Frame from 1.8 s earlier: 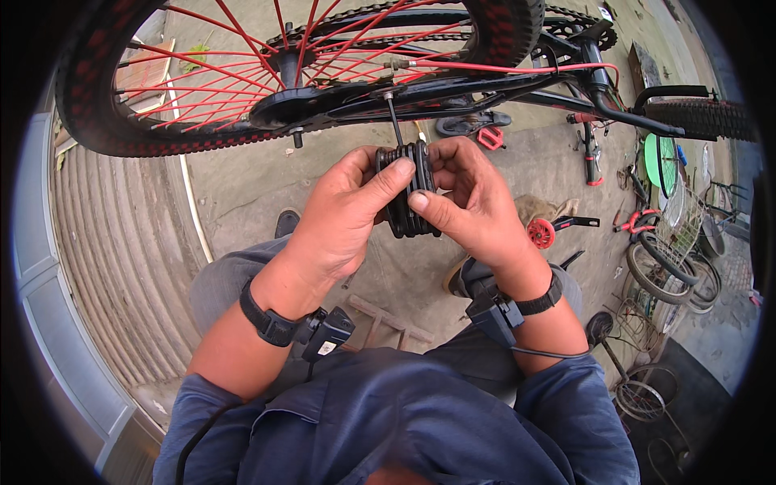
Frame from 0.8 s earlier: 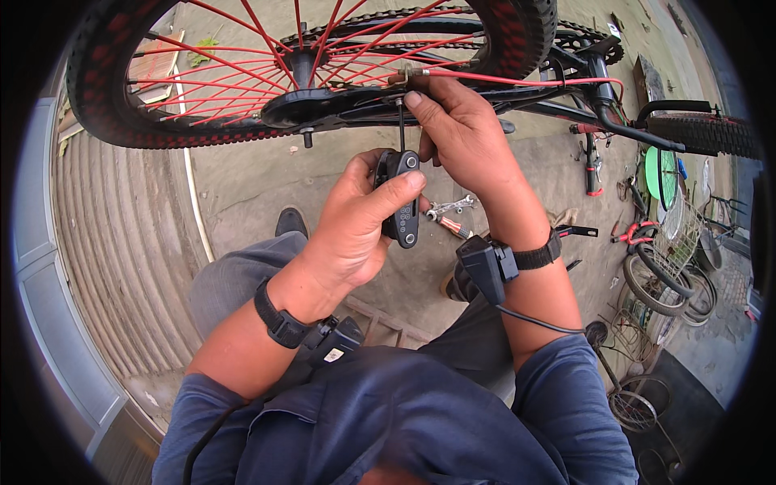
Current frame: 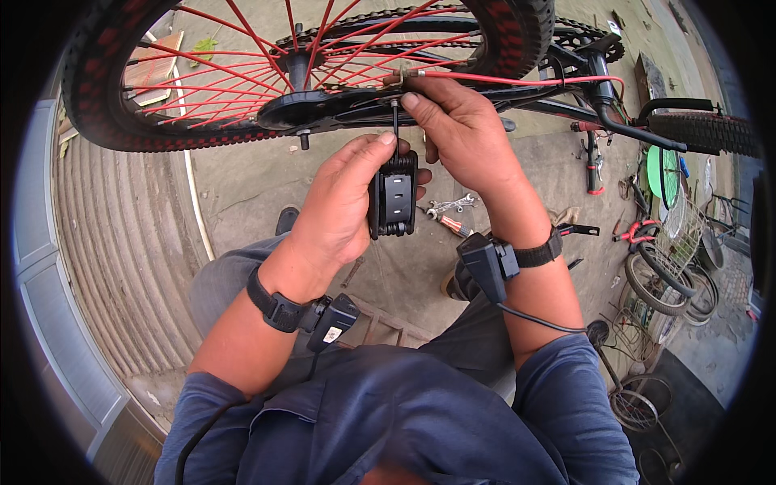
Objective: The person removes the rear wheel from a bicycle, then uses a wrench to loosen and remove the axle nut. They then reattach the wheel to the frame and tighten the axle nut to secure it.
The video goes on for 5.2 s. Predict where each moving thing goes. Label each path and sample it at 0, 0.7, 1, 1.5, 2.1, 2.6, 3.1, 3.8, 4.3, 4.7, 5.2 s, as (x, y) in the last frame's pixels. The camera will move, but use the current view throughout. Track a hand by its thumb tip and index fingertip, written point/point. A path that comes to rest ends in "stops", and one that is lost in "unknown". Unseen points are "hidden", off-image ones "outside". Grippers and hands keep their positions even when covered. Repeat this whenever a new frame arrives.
black folding multi-tool: (395, 194) (402, 193) (408, 192) (406, 202) (401, 212) (415, 195) (420, 198) (417, 199) (418, 202) (416, 211) (416, 211)
left hand: (384, 136)/(407, 148) (398, 128)/(404, 136) (399, 127)/(408, 133) (387, 122)/(402, 133) (394, 124)/(397, 132) (387, 107)/(397, 116) (389, 105)/(404, 114) (389, 106)/(402, 116) (392, 112)/(399, 120) (390, 118)/(404, 127) (387, 117)/(404, 131)
right hand: (408, 100)/(401, 85) (409, 101)/(401, 88) (407, 101)/(399, 89) (407, 100)/(400, 88) (408, 102)/(398, 88) (410, 101)/(396, 90) (413, 100)/(395, 89) (412, 96)/(398, 85) (411, 100)/(399, 90) (414, 109)/(398, 95) (415, 112)/(398, 103)

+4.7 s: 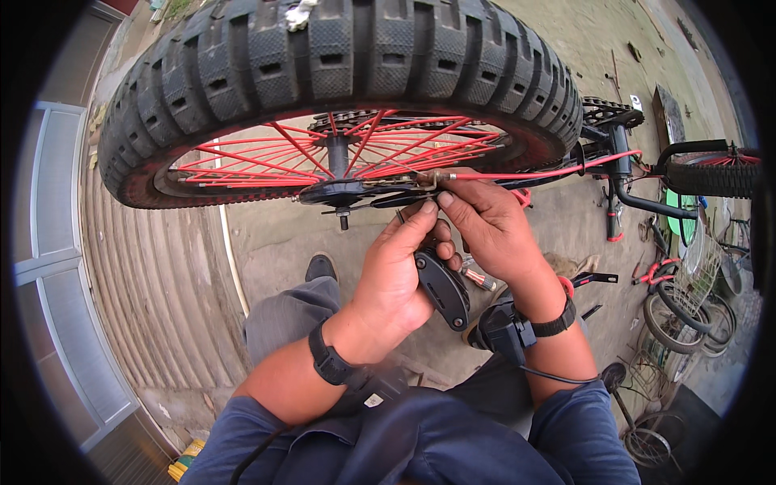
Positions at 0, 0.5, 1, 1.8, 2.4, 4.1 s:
right hand: (445, 195)/(430, 178) (445, 199)/(430, 186) (451, 197)/(428, 184) (447, 192)/(431, 174) (452, 198)/(436, 176) (440, 178)/(435, 173)

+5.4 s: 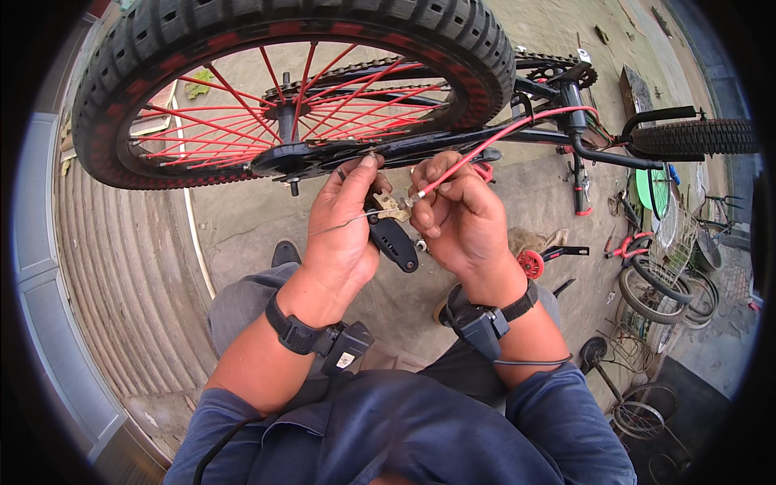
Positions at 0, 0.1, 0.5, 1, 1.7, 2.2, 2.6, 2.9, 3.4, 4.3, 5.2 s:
black folding multi-tool: (393, 241) (394, 243) (397, 252) (402, 317) (401, 349) (395, 343) stops
red brake cable: (500, 135) (501, 137) (505, 137) (488, 123) stops
brass-colored cable bracket: (392, 209) (397, 215) (404, 228) (359, 170) stops
small metal bolt: (371, 154) (371, 154) (374, 161) (413, 245) (434, 288) (429, 284) (427, 279) (427, 280) (427, 278) (429, 283) (434, 283)
left hand: (369, 161)/(376, 160) (367, 161)/(378, 162) (370, 171)/(382, 173) (407, 253)/(415, 257) (425, 295)/(431, 295) (414, 285)/(425, 287) (413, 283)/(422, 280) (416, 283)/(423, 278) (415, 282)/(422, 276) (418, 280)/(422, 288) (429, 292)/(428, 287)
right hand: (447, 186)/(436, 174) (448, 192)/(440, 181) (455, 203)/(445, 193) (459, 207)/(446, 185) (451, 290)/(435, 271) (448, 288)/(433, 266) (443, 285)/(433, 262) (440, 286)/(438, 263) (440, 294)/(436, 273) (443, 287)/(441, 279) (440, 279)/(444, 287)

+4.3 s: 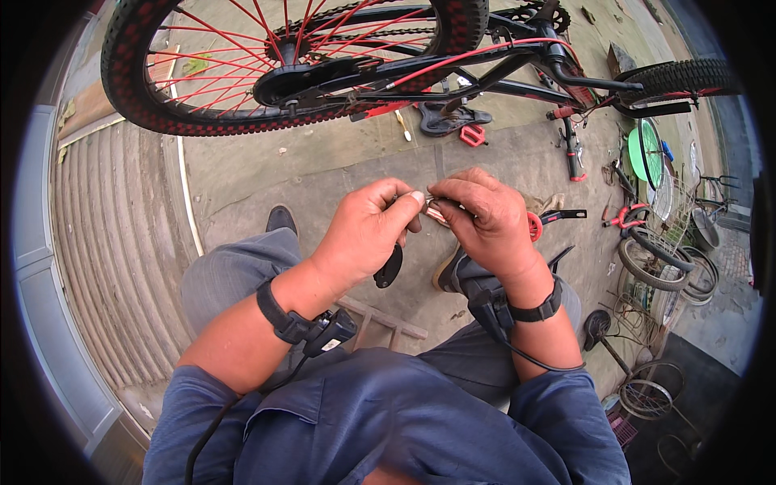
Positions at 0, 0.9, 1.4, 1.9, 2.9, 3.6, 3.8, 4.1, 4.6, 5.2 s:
small metal bolt: (428, 199) (433, 202) (432, 199) (428, 198) (426, 197) (426, 196) (426, 196) (425, 196) (470, 167) (526, 147)
dark open-end wrench: hidden (418, 214) (371, 191) hidden hidden hidden hidden hidden hidden hidden
left hand: (416, 195)/(420, 208) (429, 208)/(427, 207) (427, 206)/(426, 205) (424, 206)/(425, 202) (423, 205)/(423, 200) (423, 205)/(424, 197) (423, 204)/(423, 196) (423, 204)/(423, 194) (423, 205)/(419, 185) (412, 204)/(410, 186)
right hand: (443, 204)/(440, 190) (439, 196)/(444, 211) (439, 202)/(442, 203) (440, 194)/(442, 201) (436, 196)/(436, 201) (434, 193)/(434, 203) (436, 196)/(436, 203) (437, 196)/(435, 200) (473, 169)/(475, 158) (528, 148)/(528, 137)

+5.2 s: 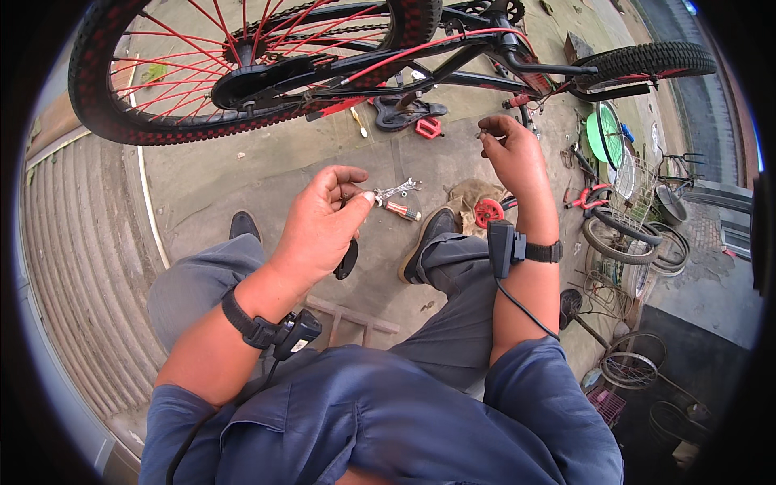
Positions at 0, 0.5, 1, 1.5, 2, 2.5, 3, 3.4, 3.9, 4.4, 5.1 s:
black folding multi-tool: (347, 258) (344, 258) (349, 254) (332, 252) hidden hidden hidden hidden (316, 246) (325, 251) (335, 226)
red brake cable: (424, 46) (424, 46) (424, 46) (430, 48) (435, 49) (441, 50) (451, 47) (442, 51) (428, 45) stops
brass-colored cable bracket: (309, 97) (309, 97) (309, 97) (309, 97) (327, 136) (329, 152) (334, 214) (351, 212) (333, 174) (481, 148) hidden
small metal bolt: (481, 135) (525, 123) hidden hidden hidden hidden hidden hidden hidden hidden hidden
left hand: (370, 197)/(368, 179) (363, 193)/(362, 181) (359, 182)/(362, 174) (334, 178)/(335, 170) (337, 154)/(321, 128) (336, 162)/(330, 149) (337, 225)/(336, 212) (356, 223)/(354, 215) (324, 176)/(330, 174) (340, 176)/(333, 168) (321, 157)/(327, 162)
right hand: (484, 136)/(484, 125) (528, 128)/(531, 115) (381, 126)/(378, 112) (352, 84)/(339, 85) (377, 101)/(358, 105) (383, 107)/(370, 111) (413, 114)/(396, 120) (396, 112)/(370, 116) (348, 171)/(336, 156) (488, 149)/(485, 142) (331, 249)/(327, 229)

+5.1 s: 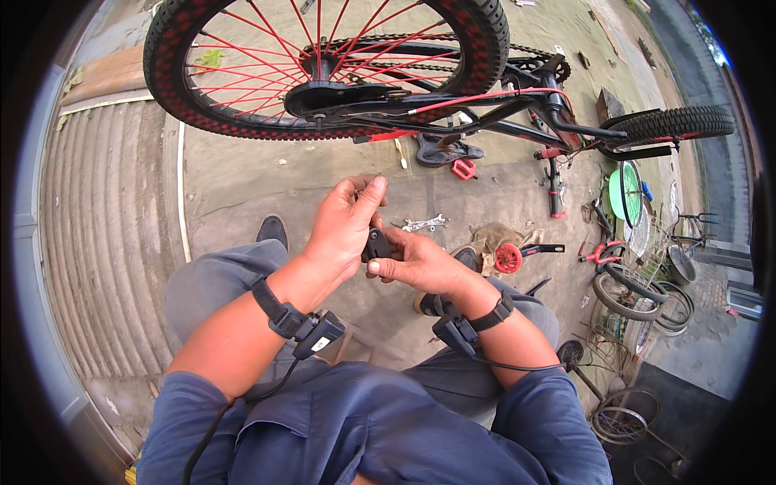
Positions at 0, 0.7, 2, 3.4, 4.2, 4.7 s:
black folding multi-tool: (377, 246) (396, 210) (455, 223) stops
left hand: (379, 180)/(380, 186) (359, 178)/(356, 167) (397, 237)/(395, 231) (354, 189)/(355, 176) (291, 128)/(286, 123) (293, 129)/(289, 123)
right hand: (371, 266)/(366, 248) (398, 221)/(406, 226) (410, 234)/(417, 229) (395, 197)/(381, 192) (528, 96)/(506, 98) (528, 96)/(506, 94)

